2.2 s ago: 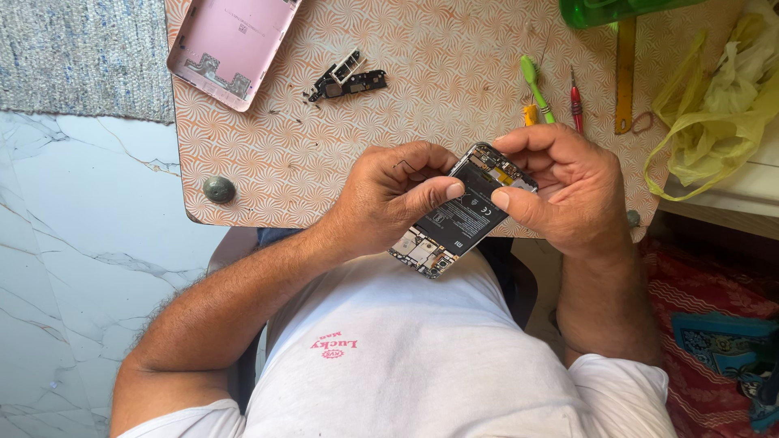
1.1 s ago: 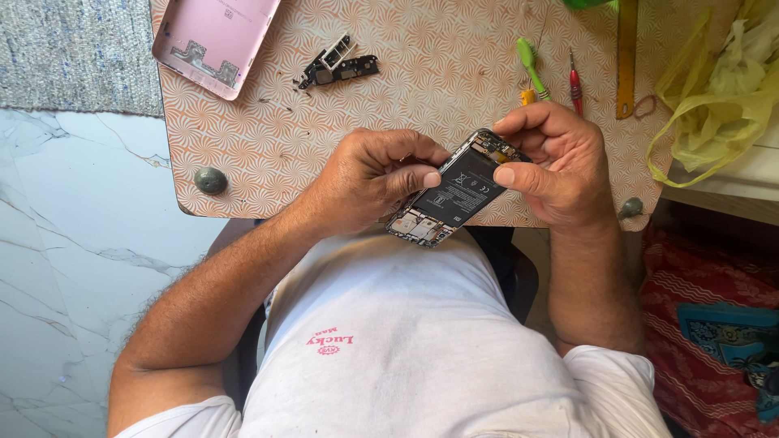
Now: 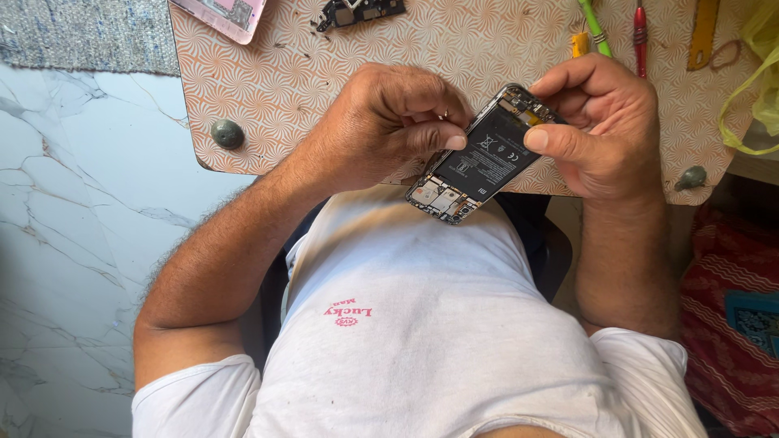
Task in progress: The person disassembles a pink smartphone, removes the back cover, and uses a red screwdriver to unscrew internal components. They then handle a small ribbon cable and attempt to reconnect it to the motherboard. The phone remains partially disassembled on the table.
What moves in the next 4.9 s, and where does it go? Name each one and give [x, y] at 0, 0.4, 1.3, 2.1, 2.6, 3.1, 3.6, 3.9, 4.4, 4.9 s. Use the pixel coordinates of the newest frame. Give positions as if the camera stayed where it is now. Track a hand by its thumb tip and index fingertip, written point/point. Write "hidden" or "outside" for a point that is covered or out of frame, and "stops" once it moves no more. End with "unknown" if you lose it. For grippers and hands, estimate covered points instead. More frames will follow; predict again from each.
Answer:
opened smartphone with exposed battery: [482, 156] [478, 159] [477, 156] [468, 164] [469, 168] [470, 170] [469, 172] [467, 172] [461, 176] [457, 177]
left hand: [464, 145]/[464, 129] [464, 178]/[479, 111] [444, 162]/[460, 117] [457, 175]/[470, 138] [459, 174]/[473, 137] [450, 174]/[468, 141] [451, 173]/[469, 143] [453, 173]/[472, 139] [469, 138]/[476, 146] [470, 130]/[470, 145]
right hand: [534, 134]/[542, 96] [528, 137]/[533, 94] [528, 134]/[536, 87] [480, 158]/[481, 92] [483, 125]/[488, 110] [509, 117]/[517, 106] [514, 118]/[520, 101] [514, 116]/[518, 100] [506, 117]/[510, 101] [501, 122]/[504, 105]

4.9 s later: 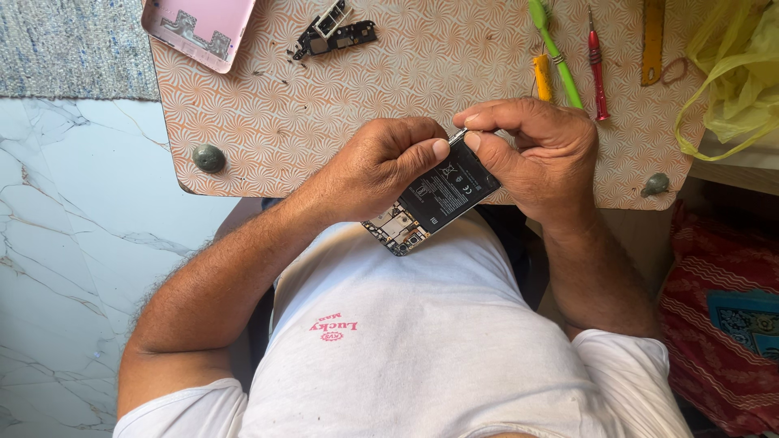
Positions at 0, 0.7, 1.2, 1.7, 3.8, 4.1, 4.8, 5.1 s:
opened smartphone with exposed battery: [436, 192] [437, 170] [443, 169] [446, 169] [456, 184] [453, 187] [441, 197] [442, 197]
left hand: [446, 147]/[448, 161] [444, 133]/[437, 146] [445, 134]/[437, 150] [441, 135]/[436, 151] [453, 131]/[458, 144] [455, 134]/[453, 146] [463, 146]/[460, 146] [463, 148]/[459, 148]
right hand: [474, 138]/[476, 123] [472, 128]/[479, 90] [474, 140]/[485, 88] [473, 142]/[487, 86] unknown

